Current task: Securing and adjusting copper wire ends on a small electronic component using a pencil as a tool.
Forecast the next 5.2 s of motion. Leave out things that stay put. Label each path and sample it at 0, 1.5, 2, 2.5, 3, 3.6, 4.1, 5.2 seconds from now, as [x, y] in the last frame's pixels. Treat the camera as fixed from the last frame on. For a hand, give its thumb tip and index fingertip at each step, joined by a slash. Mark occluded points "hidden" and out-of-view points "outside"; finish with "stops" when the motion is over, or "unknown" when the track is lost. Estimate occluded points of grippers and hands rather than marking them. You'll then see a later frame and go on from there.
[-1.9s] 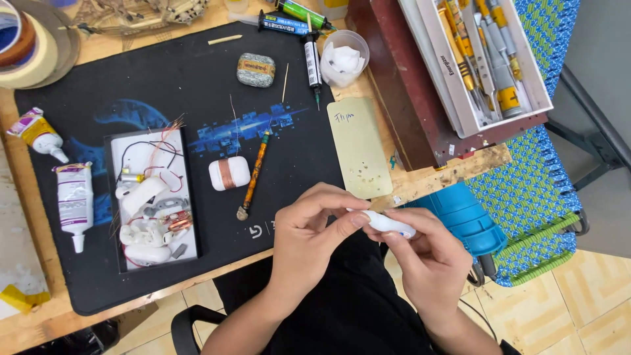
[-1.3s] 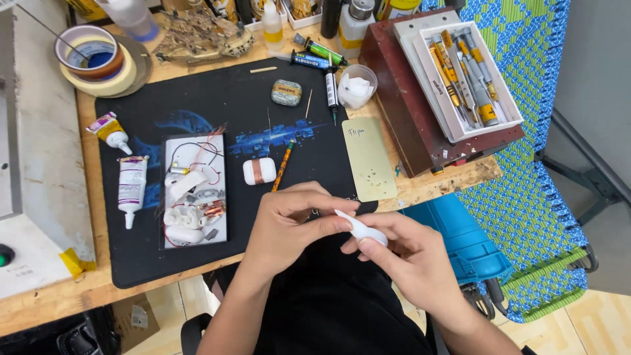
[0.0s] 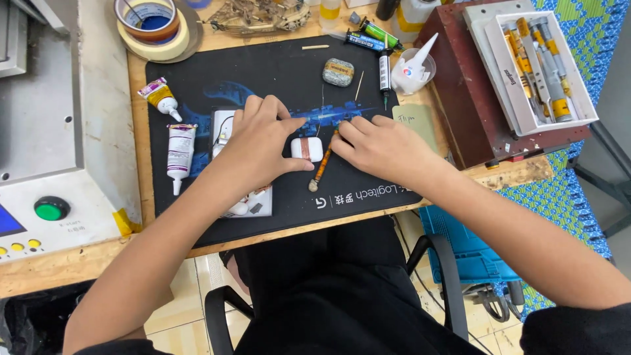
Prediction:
white earbud case wound with copper wire: [307, 150] [310, 156] [321, 171] [330, 168] [335, 160] [333, 163] stops
orange pencil-like tool with metal tip: [324, 161] [475, 214] [464, 205] [464, 206] [432, 188] [403, 211] [403, 213] [394, 211]
left hand: [305, 166]/[299, 126] [317, 174]/[320, 140] [323, 192]/[330, 151] [331, 183]/[337, 151] [332, 172]/[343, 138] [328, 175]/[342, 139] [327, 173]/[341, 136] [327, 178]/[341, 144]
right hand: [352, 145]/[343, 140] [435, 195]/[444, 193] [423, 189]/[435, 186] [425, 190]/[435, 187] [422, 195]/[419, 193] [395, 222]/[394, 204] [389, 221]/[390, 201] [385, 219]/[383, 202]

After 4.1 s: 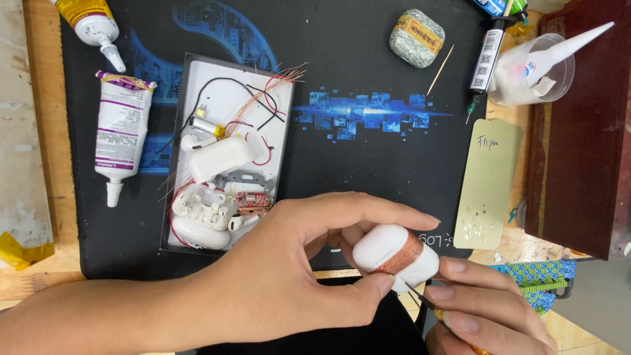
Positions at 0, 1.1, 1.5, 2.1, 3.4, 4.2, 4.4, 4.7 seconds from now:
white earbud case wound with copper wire: [396, 257] [390, 255] [387, 255] [387, 253] [383, 252] stops
orange pencil-like tool with metal tip: [478, 348] [468, 343] [467, 343] [466, 344] [465, 344] [463, 346] [472, 345] [495, 351]
left hand: [389, 284]/[434, 226] [382, 280]/[427, 235] [385, 277]/[425, 235] [390, 272]/[426, 234] [381, 272]/[420, 238] [383, 271]/[419, 234] stops
right hand: [441, 323]/[457, 311] [438, 325]/[444, 306] [437, 324]/[444, 306] [434, 315]/[439, 304] [432, 313]/[435, 303] [426, 319]/[429, 303] [436, 325]/[433, 302] [467, 347]/[465, 315]

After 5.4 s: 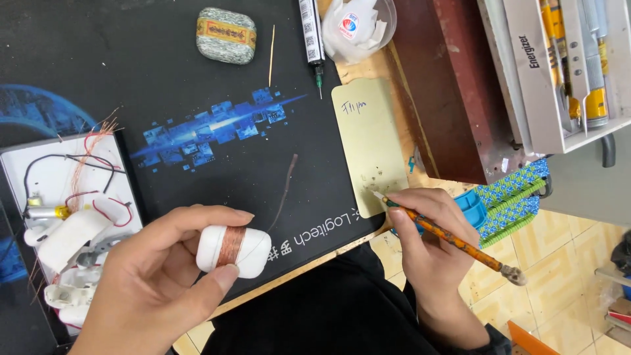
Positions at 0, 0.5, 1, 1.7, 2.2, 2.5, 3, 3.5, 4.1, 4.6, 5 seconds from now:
white earbud case wound with copper wire: [234, 250] [238, 252] [227, 268] [221, 269] [216, 271] [217, 269] [219, 273] [221, 279] [227, 280] stops
orange pencil-like tool with metal tip: [449, 237] [451, 241] [362, 327] [348, 323] [344, 324] [342, 324] [351, 319] [355, 323] [349, 325] [349, 328] [351, 330]
left hand: [239, 269]/[250, 223] [242, 270]/[254, 222] [230, 285]/[246, 235] [226, 291]/[242, 240] [219, 292]/[237, 239] [222, 289]/[238, 239] [225, 293]/[239, 242] [230, 290]/[247, 243] [232, 306]/[247, 247] [238, 306]/[251, 244] [239, 303]/[248, 244]
right hand: [391, 204]/[393, 199] [392, 209]/[392, 204] [335, 301]/[320, 293] [319, 304]/[312, 285] [318, 307]/[308, 284] [316, 308]/[307, 285] [326, 304]/[319, 282] [331, 314]/[321, 286] [325, 318]/[323, 291] stops

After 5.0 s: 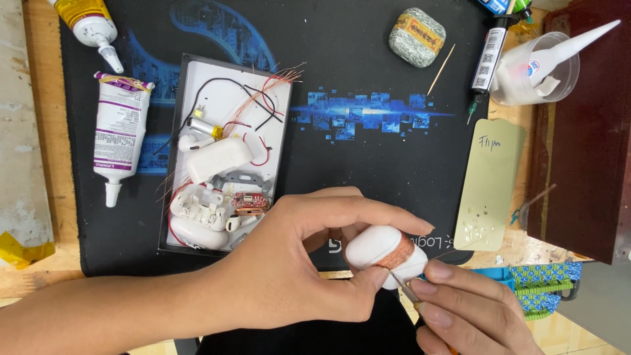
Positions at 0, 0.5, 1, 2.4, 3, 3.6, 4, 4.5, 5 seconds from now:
white earbud case wound with copper wire: [386, 255] [386, 255] [386, 256] [386, 263] [385, 259] [364, 228] [361, 224] [388, 236] [384, 247]
orange pencil-like tool with metal tip: [452, 348] [454, 348] [452, 348] [430, 325] [457, 352] [565, 320] [544, 308] [517, 350] [461, 338]
left hand: [385, 278]/[427, 229] [384, 278]/[424, 229] [381, 279]/[425, 229] [391, 280]/[428, 240] [378, 282]/[427, 235] [361, 239]/[388, 203] [356, 235]/[382, 197] [385, 242]/[418, 211] [392, 258]/[424, 214]
right hand: [412, 325]/[430, 303] [416, 328]/[432, 300] [415, 325]/[432, 302] [414, 333]/[431, 309] [424, 324]/[432, 304] [511, 259]/[515, 256] [490, 254]/[496, 249] [489, 342]/[477, 308] [423, 323]/[428, 291]

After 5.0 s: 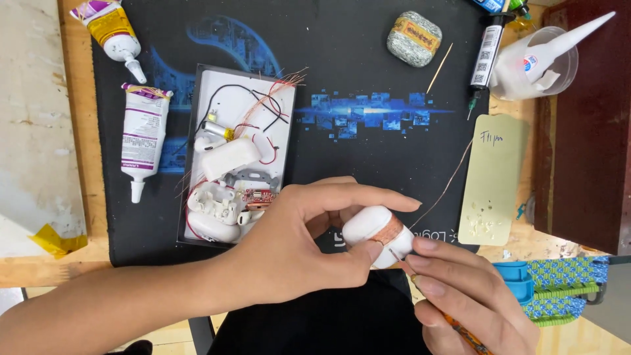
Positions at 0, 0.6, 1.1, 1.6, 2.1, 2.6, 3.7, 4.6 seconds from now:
white earbud case wound with copper wire: [379, 236] [376, 235] [376, 235] [376, 237] [378, 234] [381, 244] [386, 249] [388, 250]
orange pencil-like tool with metal tip: [455, 323] [453, 322] [455, 319] [455, 321] [543, 305] [504, 266] [498, 269] [500, 261]
left hand: [386, 246]/[416, 205] [381, 249]/[413, 206] [383, 249]/[414, 206] [382, 252]/[415, 209] [379, 248]/[414, 207] [386, 255]/[420, 217] [389, 264]/[420, 222] [388, 268]/[422, 228]
right hand: [418, 310]/[423, 279] [412, 303]/[416, 271] [421, 304]/[420, 272] [417, 303]/[417, 272] [530, 248]/[503, 235] [435, 240]/[459, 183] [434, 244]/[458, 214] [439, 236]/[462, 211]

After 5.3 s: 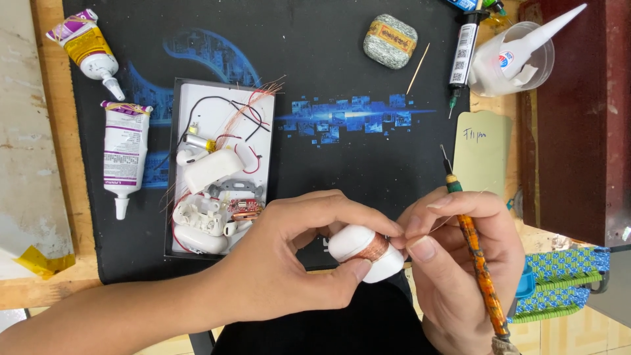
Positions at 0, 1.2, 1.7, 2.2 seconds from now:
white earbud case wound with copper wire: [367, 252] [358, 206] [344, 200] [329, 215]
orange pencil-like tool with metal tip: [477, 258] outside outside outside
left hand: [370, 265]/[397, 235] [364, 239]/[376, 182] [351, 233]/[348, 181] [331, 243]/[334, 184]
right hand: [414, 241]/[438, 213] outside outside outside

